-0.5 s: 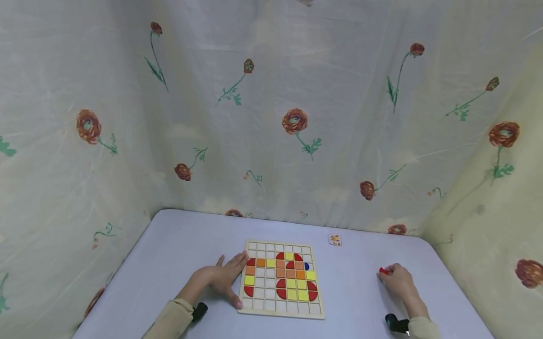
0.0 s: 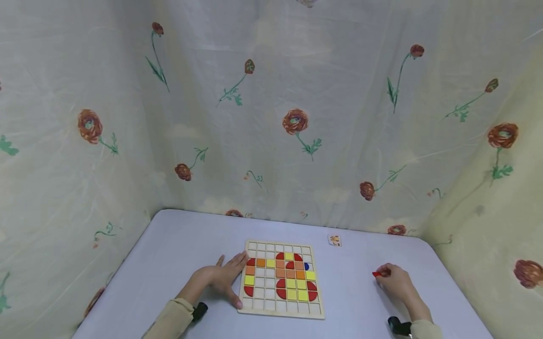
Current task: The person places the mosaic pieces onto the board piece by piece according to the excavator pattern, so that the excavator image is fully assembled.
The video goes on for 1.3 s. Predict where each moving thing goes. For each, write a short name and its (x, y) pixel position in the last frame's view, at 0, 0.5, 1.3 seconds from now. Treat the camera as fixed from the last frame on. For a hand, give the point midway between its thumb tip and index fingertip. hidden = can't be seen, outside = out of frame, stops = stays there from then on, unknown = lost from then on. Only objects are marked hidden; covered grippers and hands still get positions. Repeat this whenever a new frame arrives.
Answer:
red quarter-circle mosaic piece: (377, 274) (333, 276) (260, 293)
right hand: (377, 269) (334, 271) (264, 285)

